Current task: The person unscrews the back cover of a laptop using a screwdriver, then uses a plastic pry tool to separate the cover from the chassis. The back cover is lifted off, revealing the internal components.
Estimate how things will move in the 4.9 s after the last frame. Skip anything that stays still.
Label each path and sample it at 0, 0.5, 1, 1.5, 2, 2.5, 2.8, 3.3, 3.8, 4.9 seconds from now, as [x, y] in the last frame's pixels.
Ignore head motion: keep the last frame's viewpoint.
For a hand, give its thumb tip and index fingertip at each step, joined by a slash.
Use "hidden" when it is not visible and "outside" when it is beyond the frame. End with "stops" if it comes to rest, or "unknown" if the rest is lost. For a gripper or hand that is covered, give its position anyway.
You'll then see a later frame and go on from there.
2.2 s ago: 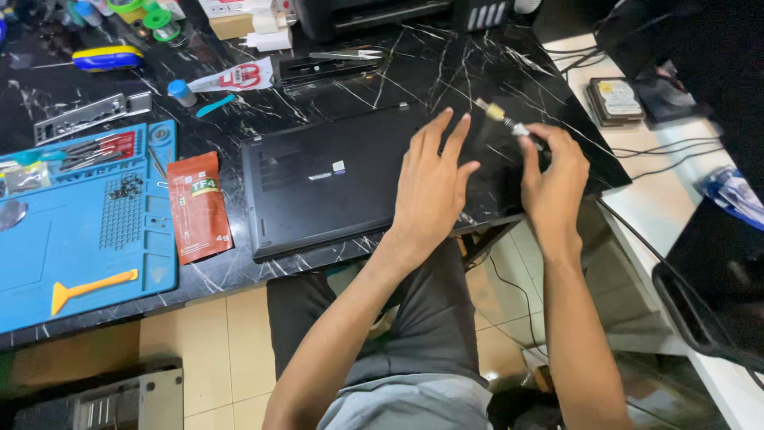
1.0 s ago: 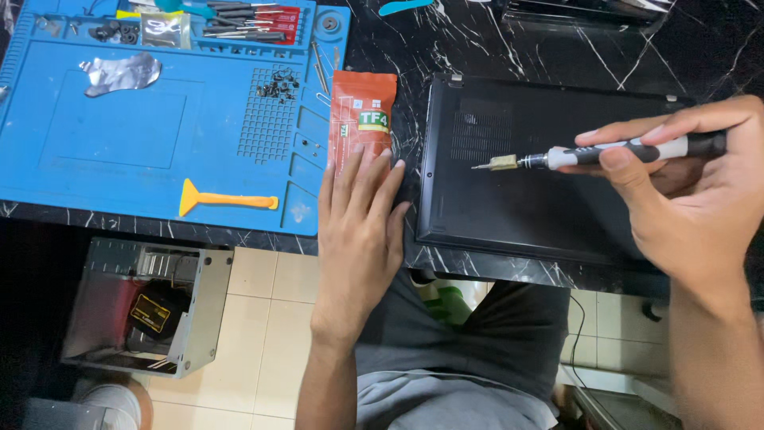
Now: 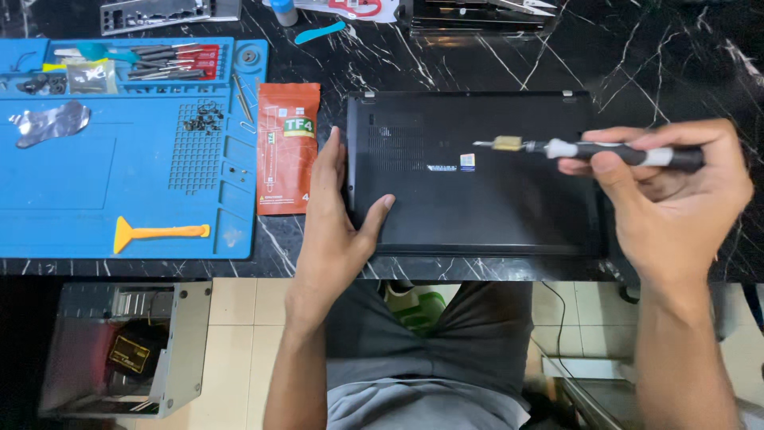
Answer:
black and grey precision screwdriver: [594, 152] [395, 163] [359, 152] [314, 161] [323, 138] [317, 154] [321, 154] [328, 144] [318, 147] [319, 151]
left hand: [388, 196]/[334, 132] [373, 211]/[328, 162] [367, 210]/[322, 159] [366, 211]/[321, 161] [369, 210]/[325, 165] [368, 210]/[324, 160] [370, 211]/[325, 161] [370, 211]/[329, 174] [369, 212]/[325, 160] [357, 202]/[317, 171]
right hand: [600, 146]/[643, 145] [387, 167]/[408, 148] [350, 167]/[350, 142] [301, 155]/[301, 136] [302, 166]/[313, 115] [318, 153]/[312, 139] [321, 152]/[319, 135] [297, 170]/[332, 126] [325, 171]/[305, 121] [343, 175]/[306, 129]

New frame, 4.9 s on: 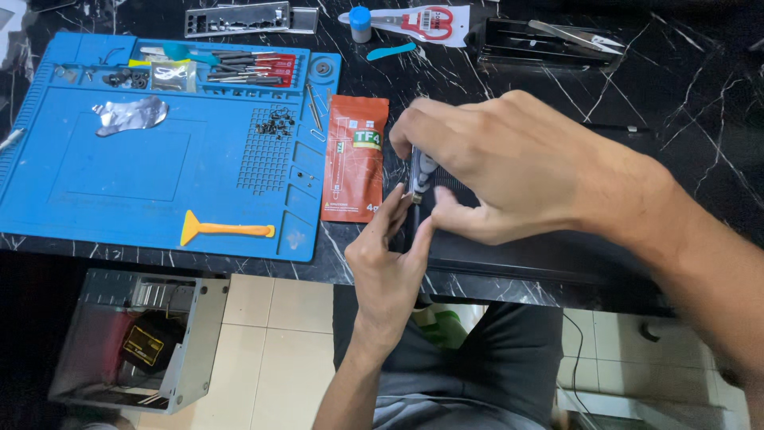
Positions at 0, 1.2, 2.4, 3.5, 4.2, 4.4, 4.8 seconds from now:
black and grey precision screwdriver: [423, 167] [425, 170] [472, 144] [497, 178] [499, 98] [489, 91] [458, 72]
red TF4 thermal paste packet: [355, 159] [355, 159] [355, 159] [355, 159] [355, 159] [347, 146] [353, 133]
left hand: [433, 218]/[399, 185] [428, 219]/[402, 185] [440, 220]/[405, 185] [440, 221]/[405, 185] [455, 196]/[412, 131] [416, 171]/[397, 120] [391, 179]/[398, 120]
right hand: [443, 193]/[412, 146] [414, 192]/[429, 156] [463, 157]/[479, 124] [488, 187]/[503, 169] [493, 100]/[515, 88] [480, 92]/[502, 74] [451, 76]/[458, 27]

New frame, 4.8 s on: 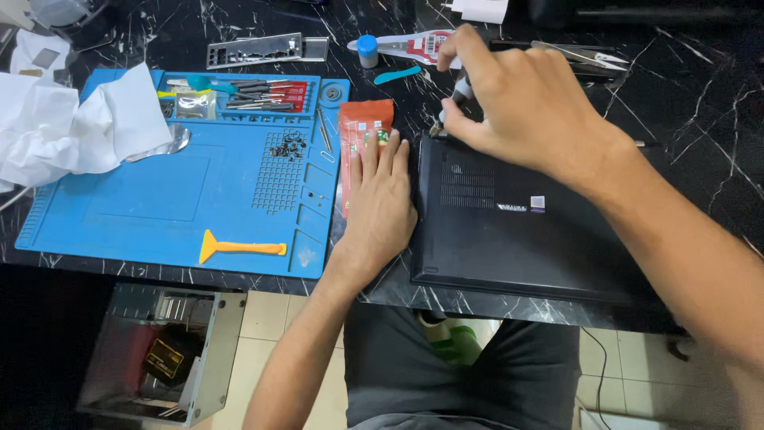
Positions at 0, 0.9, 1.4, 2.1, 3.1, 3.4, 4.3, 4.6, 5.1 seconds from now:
black and grey precision screwdriver: [457, 98] [445, 89] [452, 89] [445, 84] [444, 78] [444, 77] [439, 78] [441, 81] [443, 89]
red TF4 thermal paste packet: [361, 155] [365, 136] [362, 126] [368, 132] stops
left hand: [398, 198]/[403, 141] [412, 153]/[419, 97] [396, 153]/[384, 109] [418, 142]/[426, 118] [440, 164]/[422, 114] [440, 164]/[421, 115] [457, 177]/[425, 114] [460, 182]/[428, 116] [460, 180]/[431, 117]
right hand: [451, 101]/[455, 57] [416, 86]/[440, 75] [429, 69]/[453, 51] [428, 69]/[441, 50] [442, 88]/[443, 65] [421, 67]/[444, 58] [444, 75]/[438, 67] [460, 98]/[438, 66] [425, 67]/[447, 58]

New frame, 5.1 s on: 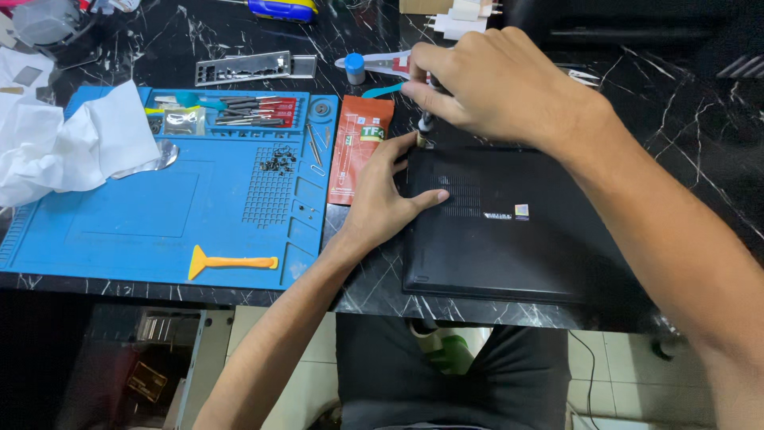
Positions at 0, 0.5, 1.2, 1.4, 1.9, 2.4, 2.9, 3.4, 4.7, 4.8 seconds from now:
black and grey precision screwdriver: [429, 107] [432, 104] [442, 102] [456, 106] [578, 104] [588, 109] [571, 105] [574, 97] [565, 100] [563, 99]
left hand: [447, 194]/[417, 134] [446, 196]/[417, 135] [448, 197]/[423, 132] [448, 194]/[423, 130] [483, 204]/[479, 152] [536, 192]/[540, 135] [535, 189]/[535, 133] [534, 190]/[529, 127] [532, 190]/[524, 135] [531, 190]/[523, 137]
right hand: [411, 88]/[432, 78] [439, 116]/[431, 95] [431, 113]/[439, 86] [446, 115]/[453, 86] [572, 102]/[591, 88] [586, 105]/[601, 95] [560, 107]/[577, 93] [559, 81]/[574, 76] [566, 88]/[562, 84] [584, 125]/[558, 84]

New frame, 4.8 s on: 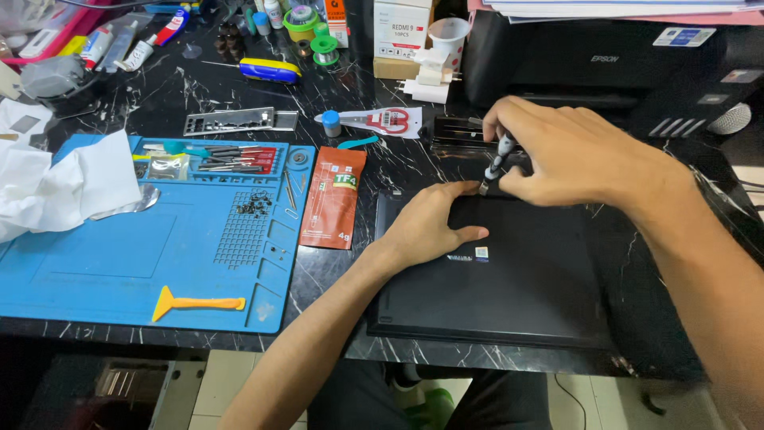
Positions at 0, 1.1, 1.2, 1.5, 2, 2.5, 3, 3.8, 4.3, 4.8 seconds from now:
black and grey precision screwdriver: [501, 153] [512, 154] [513, 153] [515, 154] [529, 156] [676, 188] [675, 188] [630, 159] [638, 162] [644, 161]
left hand: [487, 233]/[478, 185] [498, 233]/[478, 187] [498, 232]/[478, 188] [499, 233]/[476, 188] [502, 232]/[488, 190] [580, 242]/[569, 197] [594, 241]/[585, 196] [596, 241]/[589, 201] [596, 242]/[586, 201] [593, 243]/[579, 195]
right hand: [520, 175]/[497, 140] [536, 164]/[511, 137] [510, 159]/[517, 137] [498, 149]/[517, 136] [521, 163]/[526, 134] [681, 184]/[710, 179] [668, 184]/[692, 175] [614, 160]/[628, 140] [634, 161]/[620, 144] [628, 149]/[639, 143]

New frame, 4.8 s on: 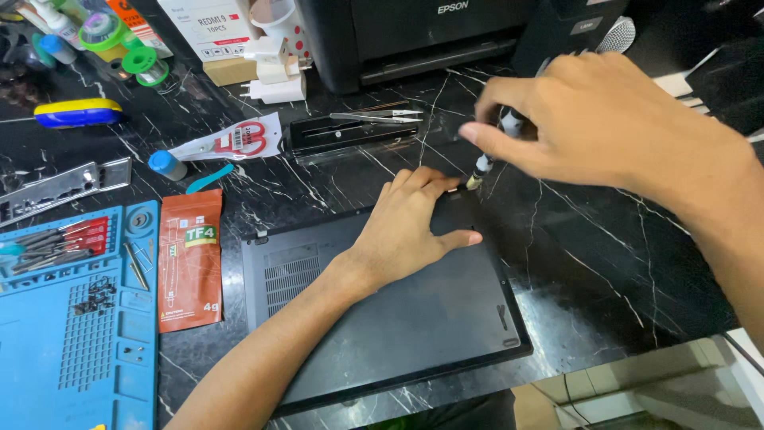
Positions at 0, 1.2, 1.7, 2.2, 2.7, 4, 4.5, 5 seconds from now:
left hand: [479, 238]/[458, 181] [473, 235]/[433, 190] [473, 235]/[434, 186] [474, 235]/[435, 184] [474, 236]/[432, 194] [509, 233]/[445, 192] stops
right hand: [475, 133]/[494, 117] [507, 167]/[496, 117] [508, 155]/[493, 129] [481, 146]/[505, 126] [513, 174]/[497, 129] [498, 155]/[496, 118] [490, 141]/[504, 128] [507, 167]/[504, 128]

